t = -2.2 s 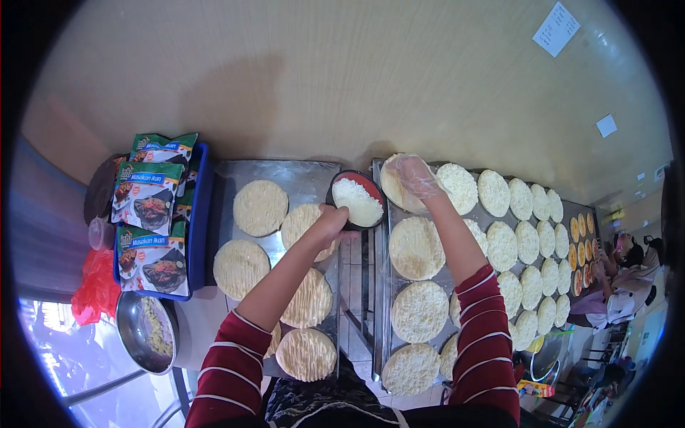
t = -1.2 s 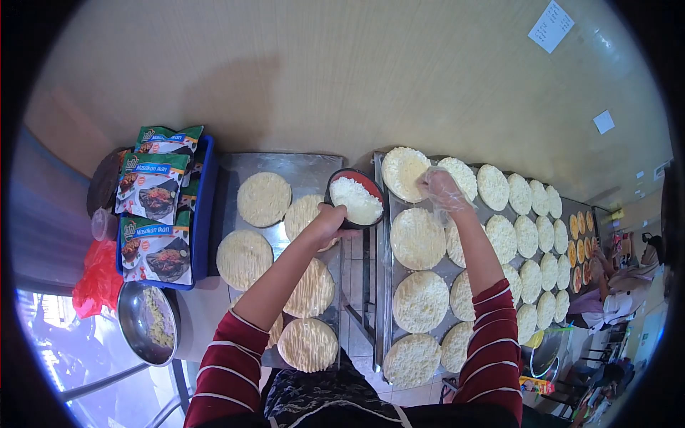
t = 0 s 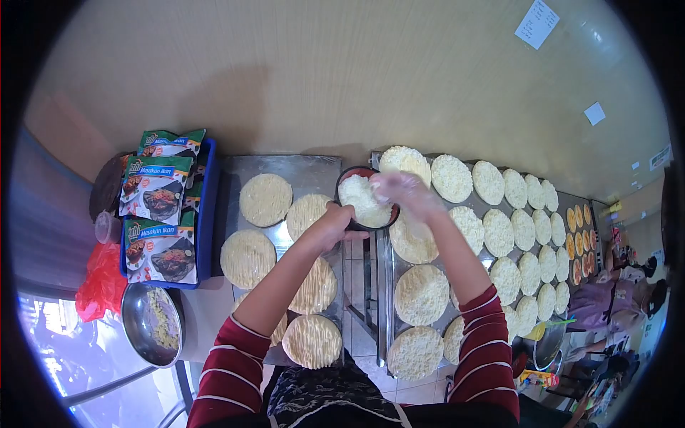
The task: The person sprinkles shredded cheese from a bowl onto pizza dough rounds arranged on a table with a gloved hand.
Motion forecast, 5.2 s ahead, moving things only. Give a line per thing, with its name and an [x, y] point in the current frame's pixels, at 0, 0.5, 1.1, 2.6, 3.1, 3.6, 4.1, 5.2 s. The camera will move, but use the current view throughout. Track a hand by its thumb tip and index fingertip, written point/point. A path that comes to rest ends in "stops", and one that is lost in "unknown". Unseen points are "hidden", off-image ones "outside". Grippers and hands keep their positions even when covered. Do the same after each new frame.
red and black bowl of shredded cheese: [367, 198] [359, 197] [345, 198] [342, 199] [337, 205] [296, 304] [251, 377] [270, 381]
left hand: [354, 213]/[348, 207] [346, 212]/[352, 209] [332, 215]/[337, 211] [329, 217]/[329, 214] [325, 224]/[321, 218] [276, 329]/[284, 309] [232, 392]/[233, 368] [255, 395]/[257, 377]
right hand: [378, 195]/[374, 185] [413, 167]/[410, 163] [418, 157]/[420, 155] [425, 171]/[424, 171] [404, 150]/[406, 149] [293, 328]/[285, 318] [235, 397]/[226, 382] [317, 333]/[315, 325]

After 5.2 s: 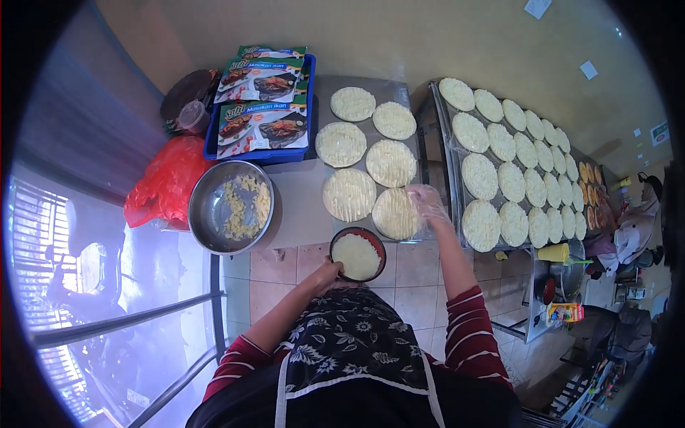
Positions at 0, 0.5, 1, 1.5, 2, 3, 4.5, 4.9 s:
red and black bowl of shredded cheese: [358, 255] [365, 262] [372, 265] [378, 266] [382, 268] [379, 252] [359, 257] [358, 260]
left hand: [343, 270]/[341, 257] [353, 274]/[355, 271] [359, 277]/[363, 273] [365, 277]/[370, 273] [369, 278]/[373, 275] [364, 267]/[361, 253] [344, 272]/[349, 263] [342, 273]/[345, 265]
right hand: [409, 194]/[406, 189] [387, 198]/[390, 197] [383, 217]/[383, 215] [398, 229]/[397, 228] [403, 235]/[402, 232] [396, 237]/[394, 233] [412, 197]/[412, 194] [423, 208]/[423, 208]

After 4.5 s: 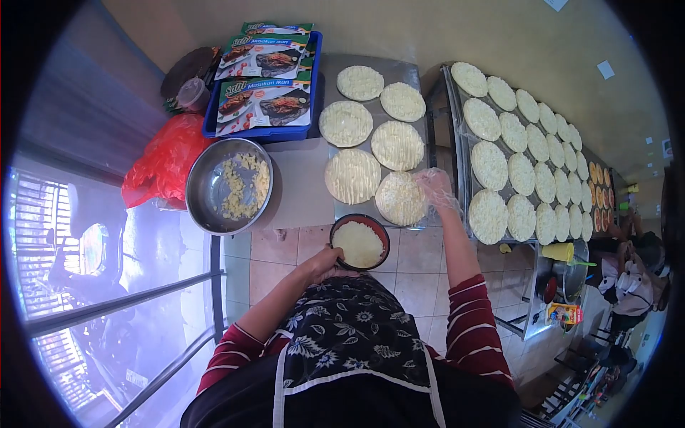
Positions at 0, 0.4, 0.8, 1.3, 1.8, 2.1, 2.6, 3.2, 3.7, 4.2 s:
red and black bowl of shredded cheese: [360, 242] [359, 244] [360, 244] [358, 244] [359, 245] [359, 245] [330, 233] [319, 216] [307, 227] [304, 230]
left hand: [343, 256]/[348, 247] [341, 258]/[345, 249] [343, 258]/[344, 251] [341, 258]/[343, 252] [341, 258]/[343, 247] [341, 258]/[344, 243] [311, 248]/[309, 232] [303, 234]/[301, 220] [293, 247]/[294, 234] [291, 250]/[293, 239]
right hand: [418, 182]/[418, 179] [429, 195]/[429, 194] [412, 208]/[413, 206] [397, 212]/[398, 208] [410, 217]/[411, 214] [356, 255]/[350, 239] [325, 256]/[321, 248] [355, 177]/[352, 172] [359, 150]/[357, 148] [337, 159]/[334, 157]

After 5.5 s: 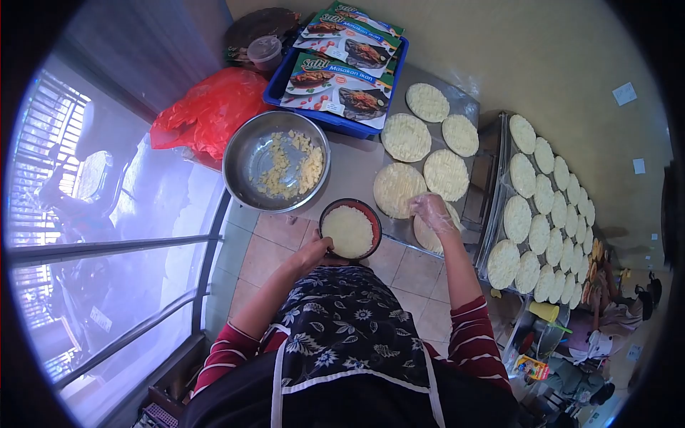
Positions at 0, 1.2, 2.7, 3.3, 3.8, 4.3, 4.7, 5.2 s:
red and black bowl of shredded cheese: [350, 229] [352, 220] [353, 208] [351, 209] [344, 215] [342, 217] [345, 218] [351, 223]
left hand: [333, 245]/[330, 229] [337, 237]/[335, 223] [336, 224]/[332, 208] [332, 225]/[334, 212] [328, 232]/[327, 219] [325, 236]/[327, 224] [328, 237]/[326, 221] [333, 240]/[328, 226]
right hand: [414, 207]/[410, 206] [414, 192]/[414, 189] [418, 177]/[417, 175] [426, 189]/[425, 188] [405, 199]/[405, 196] [400, 183]/[401, 185] [397, 189]/[400, 189] [360, 240]/[356, 236]

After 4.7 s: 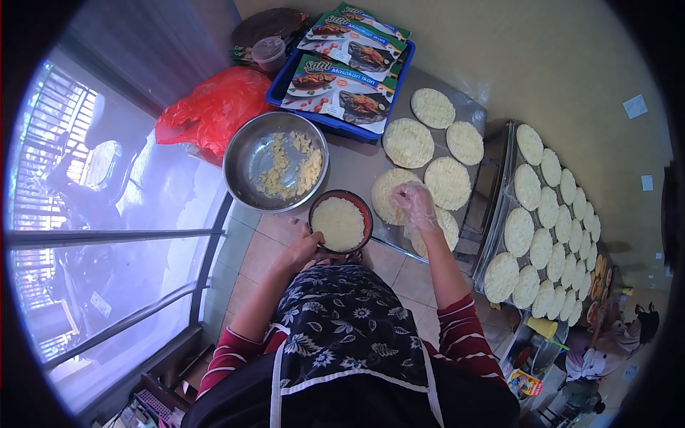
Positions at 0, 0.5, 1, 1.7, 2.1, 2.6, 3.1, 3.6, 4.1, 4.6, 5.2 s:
red and black bowl of shredded cheese: [340, 221] [346, 227] [360, 220] [354, 183] [366, 186] [375, 175] [397, 176] [417, 183] [397, 167] [383, 169] [386, 171]
left hand: [321, 240]/[321, 224] [327, 243]/[324, 228] [342, 237]/[343, 220] [331, 195]/[338, 193] [340, 193]/[338, 180] [352, 178]/[351, 167] [378, 181]/[372, 167] [400, 189]/[395, 174] [382, 177]/[377, 165] [365, 180]/[362, 167] [367, 182]/[363, 169]
right hand: [394, 195]/[398, 196] [353, 245]/[349, 240] [381, 217]/[376, 210] [401, 204]/[400, 199] [361, 192]/[363, 163] [381, 178]/[377, 163] [398, 192]/[395, 172] [448, 171]/[443, 167] [462, 164]/[460, 160] [441, 170]/[442, 168] [438, 189]/[437, 187]

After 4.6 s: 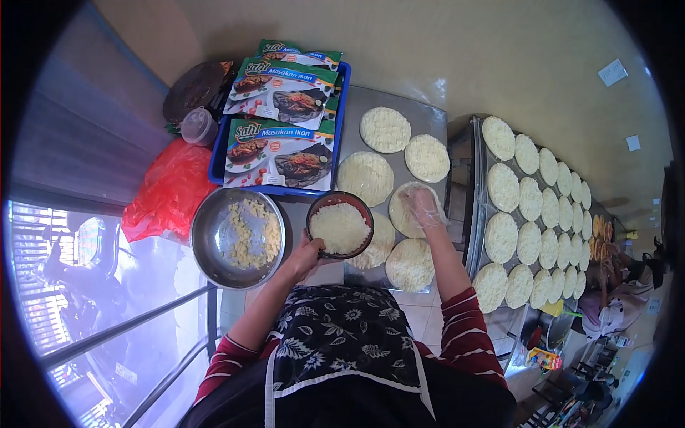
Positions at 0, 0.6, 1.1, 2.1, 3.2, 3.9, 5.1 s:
red and black bowl of shredded cheese: [339, 225] [343, 227] [354, 228] [380, 228] [355, 225] [355, 224] [344, 227]
left hand: [323, 245]/[319, 226] [325, 247]/[321, 227] [336, 246]/[330, 225] [364, 240]/[359, 223] [340, 241]/[337, 224] [340, 241]/[337, 223] [329, 244]/[323, 227]
right hand: [406, 197]/[406, 194] [404, 225]/[402, 221] [425, 226]/[430, 227] [378, 234]/[376, 218] [431, 204]/[428, 198] [437, 198]/[436, 195] [405, 179]/[403, 176]

